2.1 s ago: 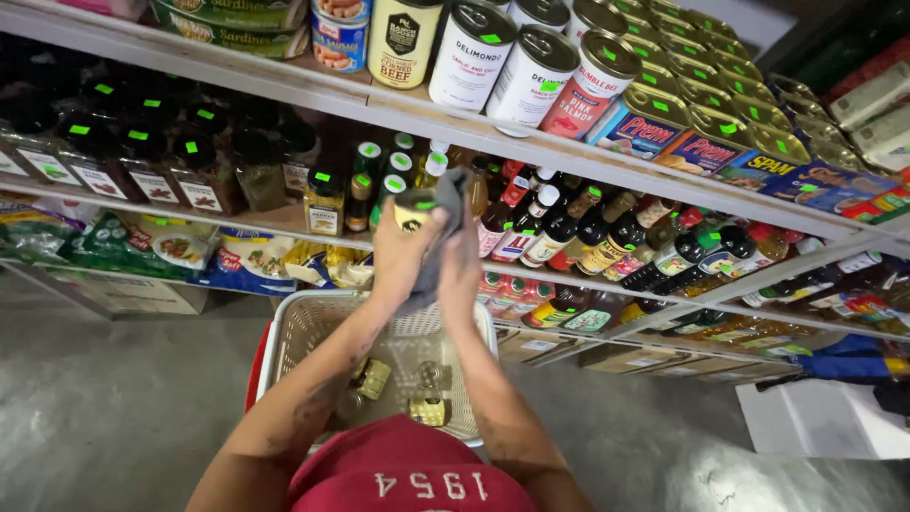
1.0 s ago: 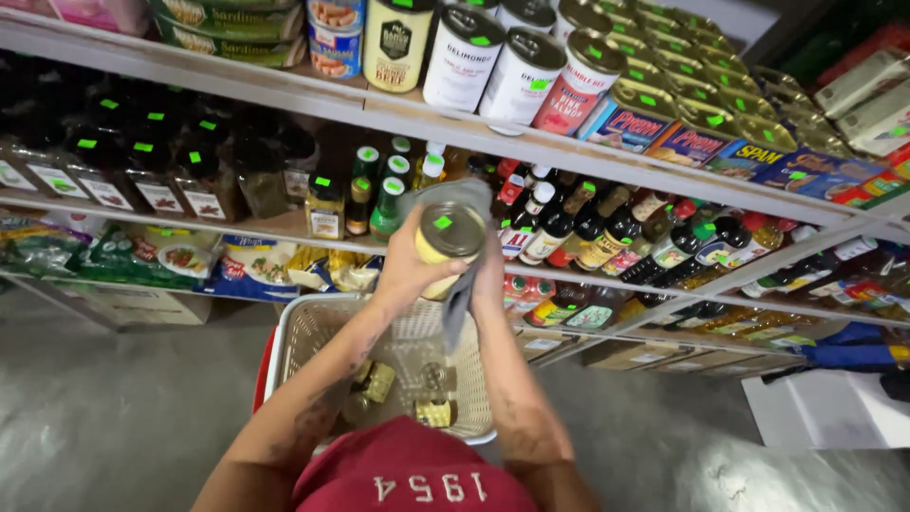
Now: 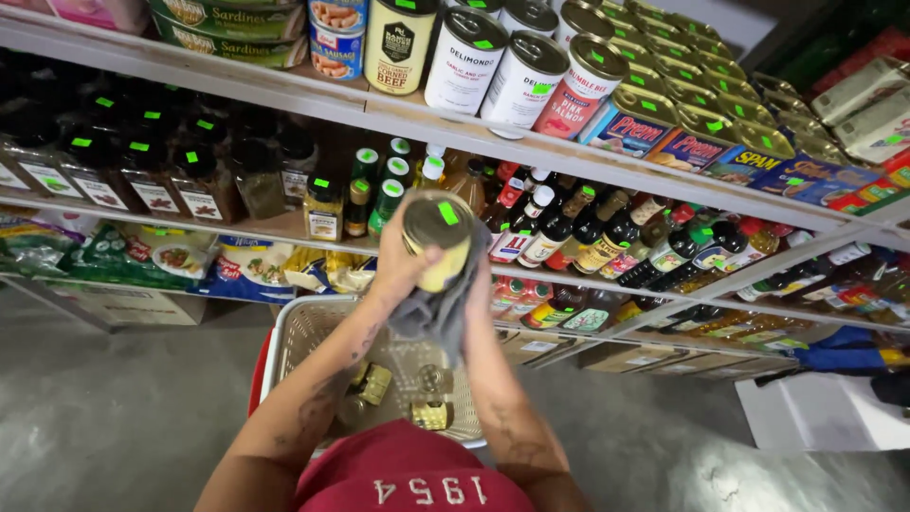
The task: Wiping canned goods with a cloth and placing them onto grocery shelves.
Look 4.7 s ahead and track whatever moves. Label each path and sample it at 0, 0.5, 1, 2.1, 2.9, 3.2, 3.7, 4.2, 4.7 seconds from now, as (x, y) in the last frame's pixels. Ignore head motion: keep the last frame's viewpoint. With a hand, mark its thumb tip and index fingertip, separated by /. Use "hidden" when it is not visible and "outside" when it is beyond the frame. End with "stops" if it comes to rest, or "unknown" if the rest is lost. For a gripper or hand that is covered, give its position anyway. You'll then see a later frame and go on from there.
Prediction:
gray cloth: (441, 309) (457, 296) (447, 308) (460, 249) (430, 138) (423, 121) (419, 122) (417, 129) (415, 129)
cream-labeled corned beef can: (438, 240) (432, 236) (439, 237) (431, 209) (408, 18) (403, 2) (398, 46) (399, 32) (402, 30)
left hand: (450, 255)/(434, 192) (395, 198)/(417, 229) (423, 211)/(442, 191) (457, 242)/(416, 166) (394, 64)/outside (393, 42)/outside (395, 60)/(372, 10) (384, 73)/(360, 56) (384, 71)/(371, 64)
right hand: (488, 235)/(467, 238) (480, 228)/(462, 207) (468, 223)/(455, 219) (469, 226)/(464, 215) (394, 83)/(440, 26) (394, 67)/(444, 11) (389, 81)/(436, 66) (403, 74)/(433, 82) (414, 87)/(422, 73)

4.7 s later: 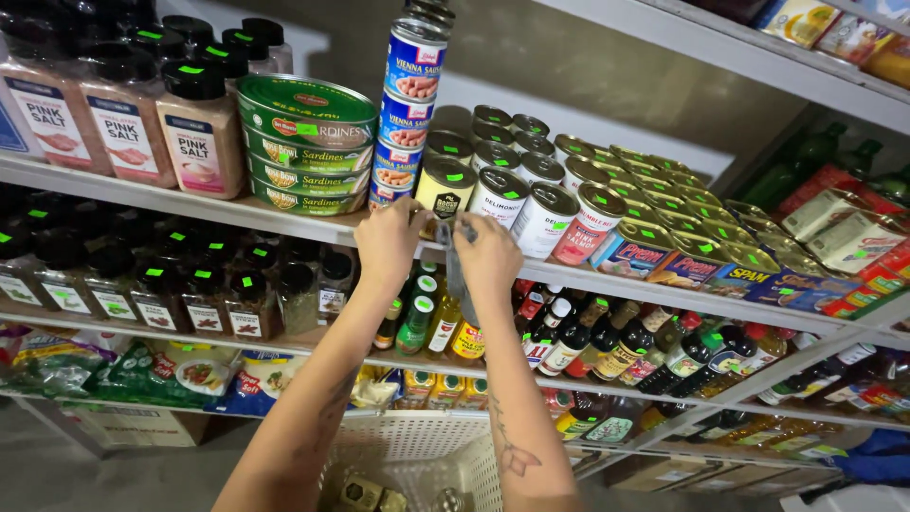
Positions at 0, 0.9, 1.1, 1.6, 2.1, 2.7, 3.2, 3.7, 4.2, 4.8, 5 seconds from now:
gray cloth: (454, 263) (450, 264) (450, 269) (452, 273) (447, 265) outside outside outside (469, 474) (506, 416) (498, 415)
cream-labeled corned beef can: (445, 191) (442, 188) (444, 189) (442, 189) (465, 252) stops
cream-labeled corned beef can: outside outside outside outside outside outside outside outside (440, 451) (482, 429) (483, 419)
left hand: (428, 218)/(417, 214) (426, 222)/(423, 219) (425, 222)/(424, 220) (417, 231)/(428, 210) (424, 240)/(422, 235) (411, 508)/(409, 505) outside outside (448, 495)/(427, 436) (491, 468)/(479, 393) (483, 450)/(473, 379)
right hand: (454, 231)/(460, 221) (455, 239)/(458, 218) (451, 238)/(454, 220) (452, 238)/(457, 214) (455, 248)/(471, 250) (422, 503)/(426, 491) outside (447, 502)/outside (440, 473)/(461, 439) (528, 351)/(521, 372) (506, 382)/(504, 371)

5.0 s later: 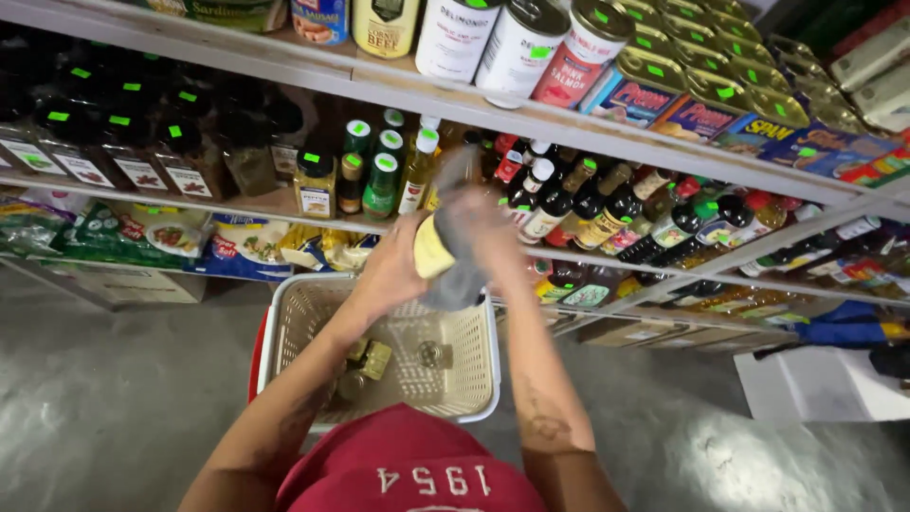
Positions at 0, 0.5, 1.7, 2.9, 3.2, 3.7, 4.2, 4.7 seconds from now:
gray cloth: (458, 249) (532, 157) (410, 219) (461, 188) (428, 193) (458, 207) (419, 197) (403, 203)
cream-labeled corned beef can: (435, 246) (417, 233) (395, 251) (375, 215) (380, 200) (363, 166) (381, 200) (376, 217)
left hand: (438, 277)/(430, 212) (449, 271)/(410, 214) (381, 199)/(393, 187) (394, 196)/(371, 186) (397, 185)/(367, 167) (414, 205)/(350, 136) (426, 238)/(391, 168) (362, 182)/(395, 184)
right hand: (468, 218)/(466, 207) (617, 166)/(606, 140) (414, 203)/(438, 167) (467, 170)/(482, 157) (427, 169)/(437, 167) (456, 201)/(474, 201) (425, 209)/(428, 194) (382, 230)/(420, 167)

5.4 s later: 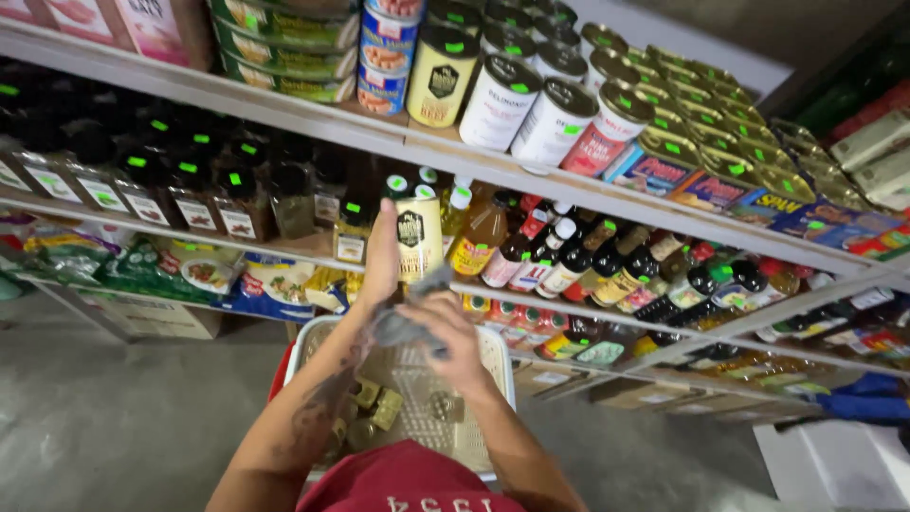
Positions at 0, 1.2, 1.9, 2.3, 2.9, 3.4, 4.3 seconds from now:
gray cloth: (408, 320) (456, 124) (453, 116) (458, 136) (450, 135) stops
cream-labeled corned beef can: (418, 239) (443, 33) (435, 53) (437, 42) (437, 43) (437, 34) (434, 36)
left hand: (392, 196)/(396, 200) (444, 103)/(413, 52) (426, 121)/(404, 89) (424, 117)/(409, 100) (417, 114)/(410, 112) (419, 111)/(411, 118) (423, 113)/(417, 112)
right hand: (405, 347)/(402, 310) (436, 107)/(483, 71) (441, 127)/(476, 115) (447, 128)/(458, 108) (441, 136)/(457, 107) (442, 138)/(454, 94) (438, 143)/(450, 101)

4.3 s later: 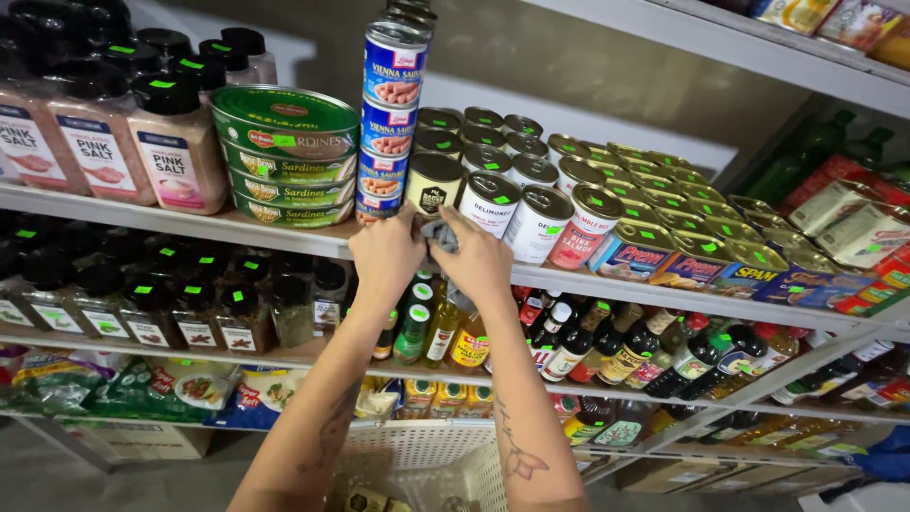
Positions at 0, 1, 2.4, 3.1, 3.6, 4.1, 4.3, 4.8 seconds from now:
gray cloth: (441, 239) (450, 356) outside outside (480, 411) (491, 422) (476, 396) (509, 393)
cream-labeled corned beef can: (432, 186) hidden hidden (458, 248) stops
cream-labeled corned beef can: hidden (391, 502) (435, 491) (457, 438) (469, 422) (457, 427) (472, 445) (481, 439)
left hand: (418, 223)/(413, 221) (436, 386)/(422, 352) outside (482, 476)/(423, 401) (481, 449)/(456, 378) (463, 403)/(450, 381) (453, 388)/(461, 385) (480, 424)/(455, 382)
right hand: (434, 247)/(441, 211) (434, 374)/(440, 336) (434, 499)/(455, 482) (494, 416)/(469, 420) (489, 417)/(483, 401) (506, 412)/(511, 378) (480, 406)/(477, 381) (510, 384)/(505, 381)

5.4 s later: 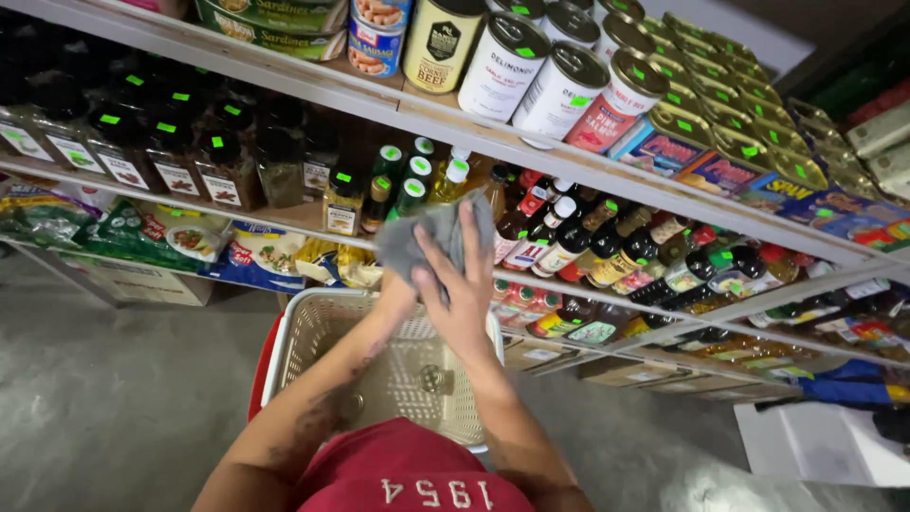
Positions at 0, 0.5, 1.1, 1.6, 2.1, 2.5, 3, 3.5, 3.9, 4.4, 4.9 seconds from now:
gray cloth: (427, 242) (470, 226) (459, 290) (431, 241) (466, 250) (483, 251) (452, 253) (485, 241) (443, 287) (437, 238) (466, 247)
cream-labeled corned beef can: (442, 254) (443, 246) (450, 231) (420, 221) (440, 253) (453, 221) (436, 221) (447, 240) (446, 221) (445, 234) (445, 244)
left hand: (426, 217)/(419, 215) (432, 200)/(425, 206) (480, 272)/(446, 194) (430, 223)/(430, 209) (455, 239)/(432, 200) (478, 234)/(447, 197) (452, 207)/(449, 210) (476, 253)/(446, 203) (472, 249)/(433, 178) (475, 283)/(446, 228) (474, 248)/(455, 208)
right hand: (440, 266)/(456, 219) (478, 231)/(465, 205) (489, 246)/(467, 246) (429, 256)/(439, 225) (472, 241)/(469, 222) (477, 249)/(493, 232) (461, 260)/(478, 233) (482, 246)/(486, 226) (469, 254)/(453, 249) (434, 233)/(437, 199) (491, 237)/(493, 207)

